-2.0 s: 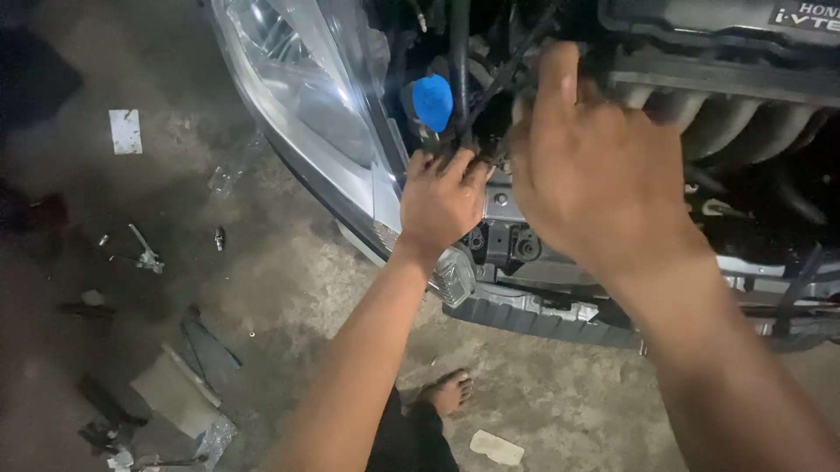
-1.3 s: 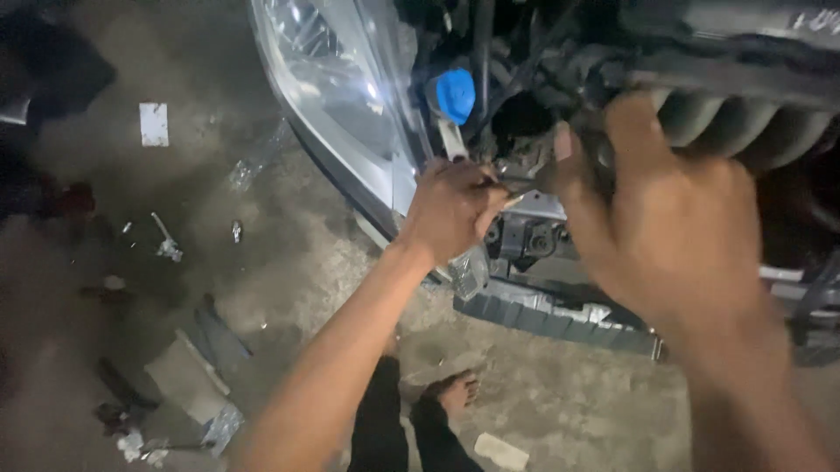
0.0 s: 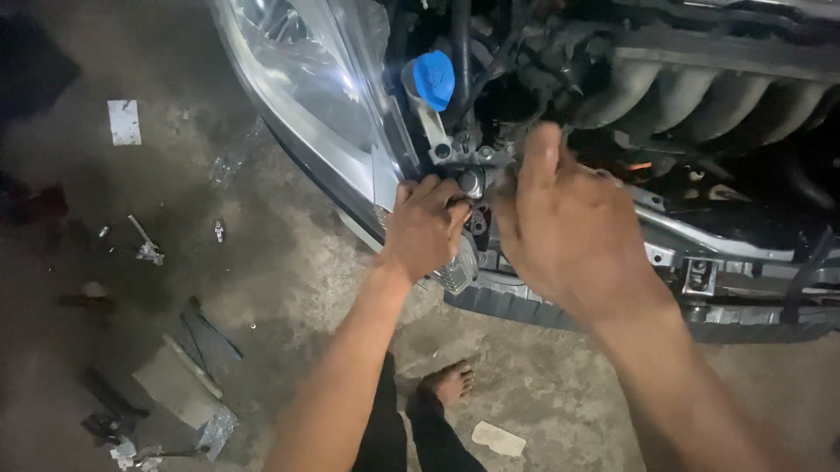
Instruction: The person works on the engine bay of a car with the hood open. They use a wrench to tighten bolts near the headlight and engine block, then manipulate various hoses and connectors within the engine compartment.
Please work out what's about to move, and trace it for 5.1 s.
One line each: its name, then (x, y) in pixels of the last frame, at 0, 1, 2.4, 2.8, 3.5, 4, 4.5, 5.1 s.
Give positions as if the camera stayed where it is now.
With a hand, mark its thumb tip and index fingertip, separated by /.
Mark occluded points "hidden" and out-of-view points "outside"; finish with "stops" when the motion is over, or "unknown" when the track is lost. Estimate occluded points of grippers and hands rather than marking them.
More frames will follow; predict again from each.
T-handle socket wrench: (488, 197) (474, 189) (480, 197) (430, 287) outside outside outside outside
left hand: (458, 212)/(461, 216) (456, 219)/(461, 208) (463, 219)/(460, 217) (453, 243)/(459, 228) outside outside outside outside
right hand: (502, 186)/(536, 153) (486, 194)/(512, 156) (481, 216)/(518, 179) (401, 334)/(426, 274) unknown

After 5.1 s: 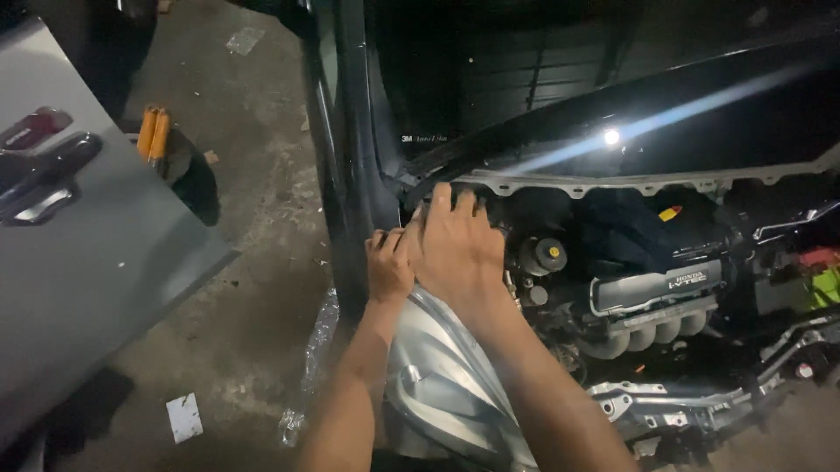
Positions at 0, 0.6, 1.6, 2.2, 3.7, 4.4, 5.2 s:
T-handle socket wrench: (419, 216) (435, 218) (421, 229) (436, 243) (425, 238) (421, 238) (429, 234)
left hand: (411, 237)/(412, 233) (414, 235)/(416, 227) (412, 235)/(415, 228) (416, 252)/(420, 251) stops
right hand: (420, 217)/(442, 195) (444, 211)/(471, 189) (421, 213)/(453, 211) (440, 236)/(468, 222) (419, 234)/(442, 231) (418, 236)/(433, 221) (426, 228)/(447, 224)

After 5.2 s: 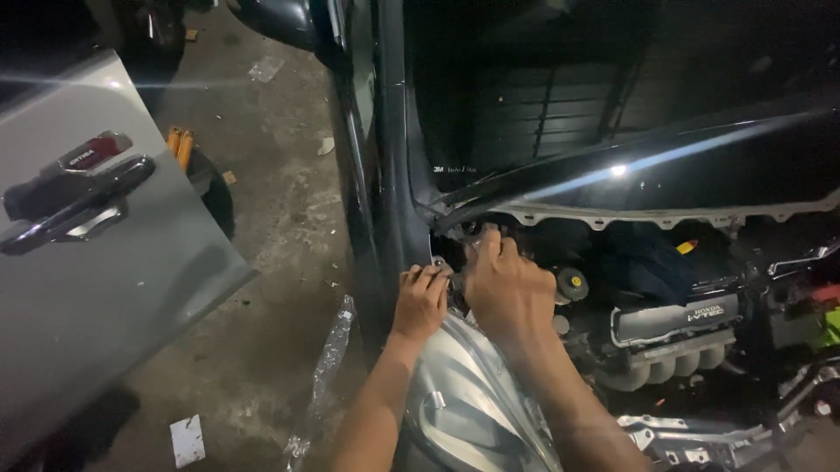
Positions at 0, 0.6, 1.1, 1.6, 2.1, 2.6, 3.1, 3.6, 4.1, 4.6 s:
right hand: (472, 255)/(491, 251) (495, 265)/(505, 252) (485, 264)/(498, 262) (463, 263)/(497, 249) (471, 265)/(492, 248) (489, 269)/(502, 259) (476, 268)/(498, 246) (471, 273)/(502, 267) (488, 274)/(508, 249) (468, 264)/(494, 258)

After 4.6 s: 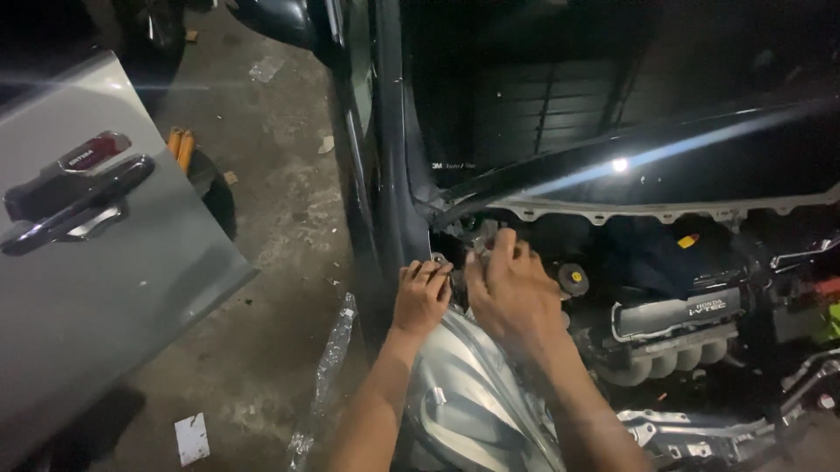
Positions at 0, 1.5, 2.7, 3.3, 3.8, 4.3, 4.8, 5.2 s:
T-handle socket wrench: (475, 260) (594, 322) (543, 269) (540, 260) (536, 249) (527, 241) (527, 249) (530, 252)
left hand: (445, 279)/(450, 268) (541, 315)/(538, 316) (518, 268)/(516, 274) (518, 268)/(515, 271) (522, 262)/(524, 253) (526, 258)/(519, 254) (520, 264)/(513, 262) (519, 266)/(515, 266)
right hand: (465, 260)/(492, 254) (620, 346)/(620, 321) (567, 276)/(564, 248) (572, 264)/(555, 248) (564, 219)/(572, 231) (543, 220)/(550, 204) (549, 229)/(552, 214) (553, 231)/(554, 220)

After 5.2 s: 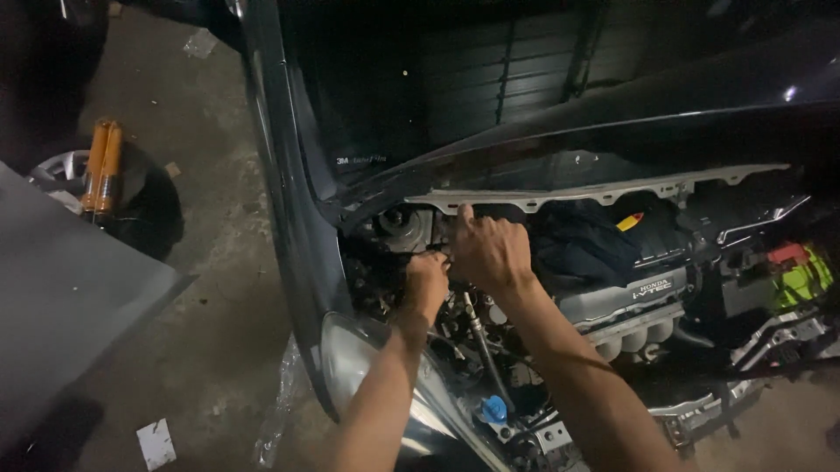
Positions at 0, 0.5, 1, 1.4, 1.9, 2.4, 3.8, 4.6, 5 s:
T-handle socket wrench: (451, 252) (455, 250) (468, 259) (516, 286) (514, 302) (515, 302) (520, 293) stops
left hand: (448, 264)/(446, 263) (446, 263)/(451, 264) (451, 260)/(453, 259) (485, 285)/(476, 277) (492, 300)/(481, 310) (497, 303)/(488, 307) (503, 299)/(503, 303) (499, 289)/(478, 285) (501, 293)/(489, 303)
right hand: (461, 235)/(467, 219) (467, 238)/(468, 198) (486, 248)/(499, 233) (538, 307)/(545, 277) (533, 318)/(538, 297) (528, 311)/(536, 298) (538, 294)/(539, 275) (533, 300)/(540, 296) (529, 300)/(530, 294)

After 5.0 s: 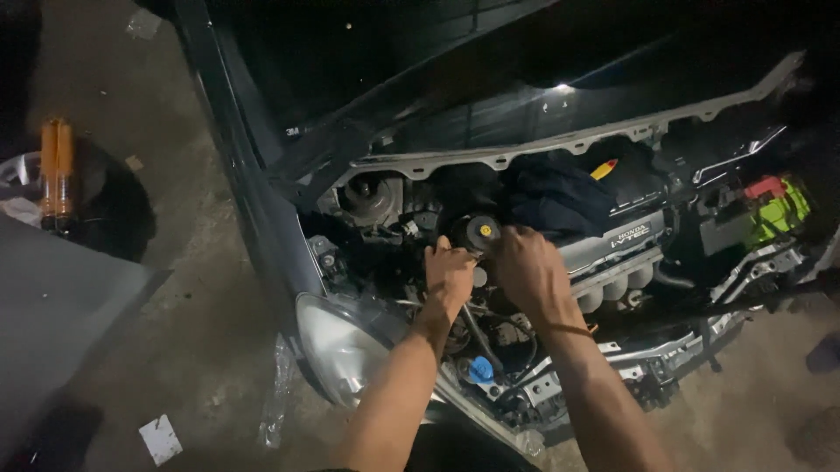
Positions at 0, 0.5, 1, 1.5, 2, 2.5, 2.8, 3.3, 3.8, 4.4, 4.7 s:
T-handle socket wrench: (491, 254) (487, 255) (489, 255) (488, 251) (487, 254) (502, 269) (500, 312) (525, 401) outside (723, 322) (685, 221)
left hand: (478, 256)/(467, 267) (477, 261)/(464, 270) (467, 267)/(467, 266) (471, 265)/(468, 256) (477, 263)/(469, 265) (477, 269)/(470, 275) (462, 321)/(463, 327) (503, 409)/(499, 403) outside (635, 328)/(633, 324) (629, 232)/(619, 225)
right hand: (502, 258)/(503, 252) (497, 254)/(495, 253) (486, 259)/(493, 250) (493, 250)/(490, 239) (491, 252)/(496, 232) (525, 275)/(517, 243) (503, 328)/(508, 298) (528, 442)/(530, 398) (688, 467)/(678, 442) (751, 309)/(742, 304) (720, 217)/(711, 208)

